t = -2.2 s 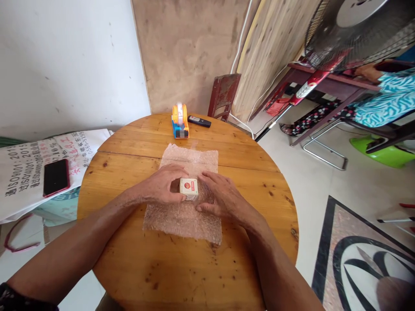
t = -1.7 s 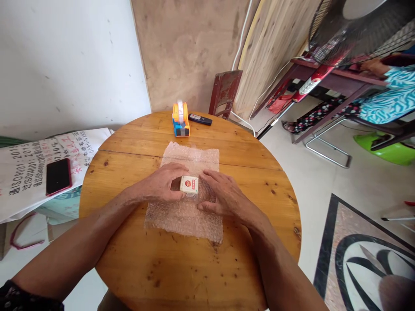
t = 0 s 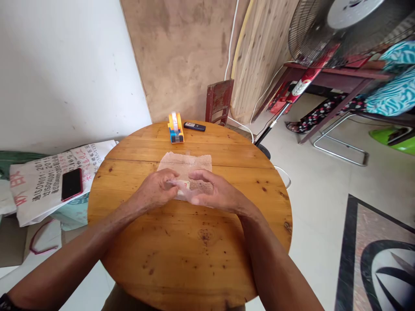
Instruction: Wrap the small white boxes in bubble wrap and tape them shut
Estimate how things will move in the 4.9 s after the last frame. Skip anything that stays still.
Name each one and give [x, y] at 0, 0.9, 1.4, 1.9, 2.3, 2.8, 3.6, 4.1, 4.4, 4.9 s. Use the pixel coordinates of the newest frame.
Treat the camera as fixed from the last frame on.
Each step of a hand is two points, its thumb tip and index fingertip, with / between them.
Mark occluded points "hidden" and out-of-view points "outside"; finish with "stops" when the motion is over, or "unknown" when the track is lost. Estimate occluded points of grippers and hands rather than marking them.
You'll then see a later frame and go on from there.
small white box with red logo: [182, 187] [182, 190] [180, 191] [175, 189] [174, 188] [175, 187] [187, 188] [189, 191] [192, 193] hidden
bubble wrap sheet: [185, 175] [181, 179] [179, 177] [177, 177] [176, 176] [182, 175] [194, 180] [191, 180] [192, 180] [182, 172]
left hand: [176, 188]/[176, 188] [179, 185]/[178, 180] [181, 185]/[180, 181] [166, 183]/[170, 176] [161, 184]/[157, 174] [169, 183]/[166, 181] [182, 189]/[182, 187] [182, 190]/[184, 192] [184, 193]/[186, 195] [185, 193]/[189, 191]
right hand: [192, 197]/[189, 178] [199, 187]/[190, 180] [187, 188]/[181, 190] [181, 194]/[176, 188] [178, 198]/[176, 188] [179, 197]/[175, 188] [204, 178]/[201, 174] [205, 191]/[215, 174] [203, 188]/[208, 173] [187, 189]/[192, 168]

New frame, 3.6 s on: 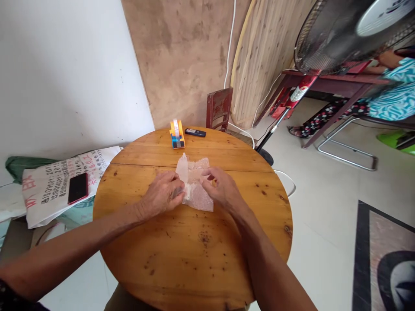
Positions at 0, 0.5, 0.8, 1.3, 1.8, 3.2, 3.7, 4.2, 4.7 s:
bubble wrap sheet: [194, 183] [191, 184] [192, 184] [183, 176] [183, 179] [187, 183] [186, 179] [184, 180] [179, 190]
left hand: [182, 192]/[182, 191] [181, 193]/[184, 195] [183, 196]/[186, 198] [184, 195]/[189, 194] [185, 191]/[181, 185] [182, 194]/[190, 194] [182, 195]/[191, 192] [182, 194]/[186, 190] [182, 193]/[182, 182]
right hand: [204, 181]/[201, 177] [204, 194]/[214, 178] [202, 191]/[208, 177] [187, 192]/[191, 172] [190, 201]/[189, 177] [196, 174]/[200, 172] [185, 168]/[190, 168] [183, 166]/[189, 167] [178, 188]/[184, 190]

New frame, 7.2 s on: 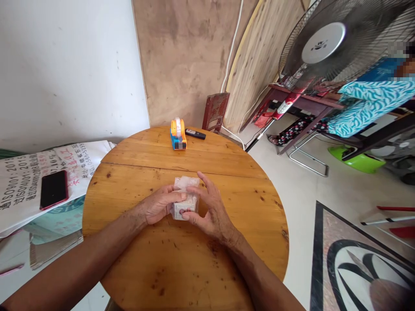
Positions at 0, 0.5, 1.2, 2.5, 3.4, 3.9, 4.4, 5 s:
small white box with red logo: [184, 206] [184, 205] [186, 218] [187, 202] [185, 205] [183, 204] [186, 201] [187, 197]
bubble wrap sheet: [185, 200] [185, 198] [186, 211] [185, 200] [184, 204] [182, 203] [185, 202] [185, 198]
left hand: [189, 195]/[192, 192] [189, 193]/[192, 191] [195, 205]/[194, 203] [191, 194]/[192, 189] [183, 193]/[185, 194] [184, 193]/[185, 193] [185, 194]/[185, 192] [178, 183]/[179, 180]
right hand: [182, 214]/[186, 190] [183, 210]/[187, 190] [195, 192]/[191, 190] [197, 192]/[191, 193] [190, 197]/[183, 197] [191, 201]/[186, 201] [194, 214]/[192, 182] [193, 211]/[195, 178]

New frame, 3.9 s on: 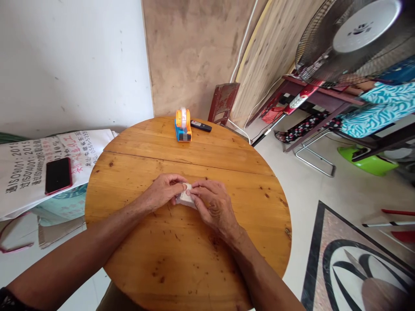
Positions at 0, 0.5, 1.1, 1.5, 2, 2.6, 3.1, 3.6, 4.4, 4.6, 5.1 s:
small white box with red logo: [187, 197] [190, 195] [191, 190] stops
smartphone in red case: [58, 175] [58, 175] [58, 175] [58, 175] [58, 175] [58, 175] [58, 175] [58, 175] [56, 168] [59, 168] [24, 197]
left hand: [188, 186]/[189, 187] [190, 187]/[190, 185] [183, 176]/[184, 173] [188, 184]/[189, 175] [170, 164]/[170, 160] [172, 164]/[173, 160] [170, 163]/[172, 158] [161, 158]/[162, 152] [79, 175]/[45, 171] [76, 178]/[49, 171] outside/[50, 195]
right hand: [195, 195]/[190, 194] [198, 208]/[198, 176] [197, 205]/[200, 172] [195, 202]/[196, 175] [215, 176]/[211, 172] [213, 175]/[211, 171] [209, 173]/[209, 171] [210, 173]/[210, 170] [208, 177]/[211, 169] stops

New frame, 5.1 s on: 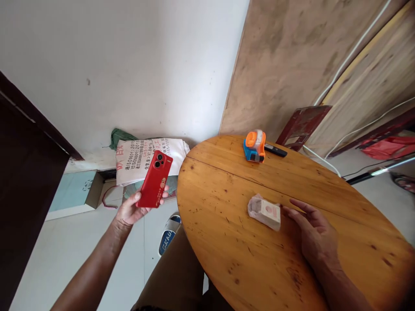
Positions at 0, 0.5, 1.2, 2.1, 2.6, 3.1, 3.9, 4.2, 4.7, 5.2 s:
smartphone in red case: [155, 180] [206, 192] [236, 211] [222, 210] [217, 209] [218, 211] [213, 211] [182, 201] [155, 178] [155, 174]
left hand: [142, 191]/[160, 183] [210, 216]/[193, 177] [236, 228]/[211, 192] [207, 198]/[210, 193] [202, 196]/[207, 191] [204, 199]/[209, 199] [199, 198]/[202, 193] [169, 190]/[176, 186] [149, 173]/[155, 172] unknown
right hand: [288, 207]/[292, 200] [296, 210]/[296, 203] [252, 223]/[239, 208] [244, 227]/[236, 206] [240, 225]/[234, 204] [241, 219]/[233, 203] [245, 217]/[234, 203] [245, 216]/[234, 204] [245, 214]/[234, 203] [241, 213]/[233, 203]

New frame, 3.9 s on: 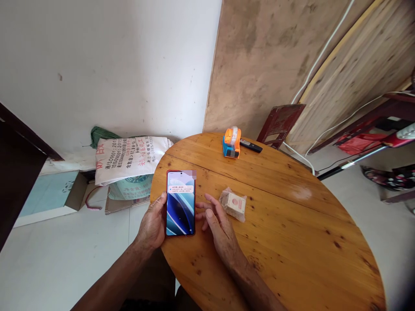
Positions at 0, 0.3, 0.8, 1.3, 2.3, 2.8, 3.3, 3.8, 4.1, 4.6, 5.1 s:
small white box with red logo: [235, 206] [235, 206] [235, 206] [235, 206] [235, 206] [235, 206] [237, 207] [238, 204] [241, 206] [240, 205] [241, 215]
bubble wrap sheet: [233, 205] [233, 205] [233, 205] [233, 205] [233, 205] [233, 205] [234, 207] [236, 204] [239, 206] [237, 205] [244, 210]
smartphone in red case: [181, 203] [153, 195] [134, 174] [135, 170] [137, 164] stops
left hand: [167, 190]/[173, 187] [139, 184]/[149, 180] [128, 170]/[135, 168] unknown
right hand: [209, 207]/[204, 195] [210, 207]/[204, 196] [211, 204]/[205, 195] [207, 204]/[204, 195] [199, 211]/[194, 205] [225, 228]/[216, 228] [254, 204]/[247, 194] [257, 208]/[251, 201] [252, 211]/[247, 208] [251, 205]/[248, 209] [271, 189]/[268, 197]

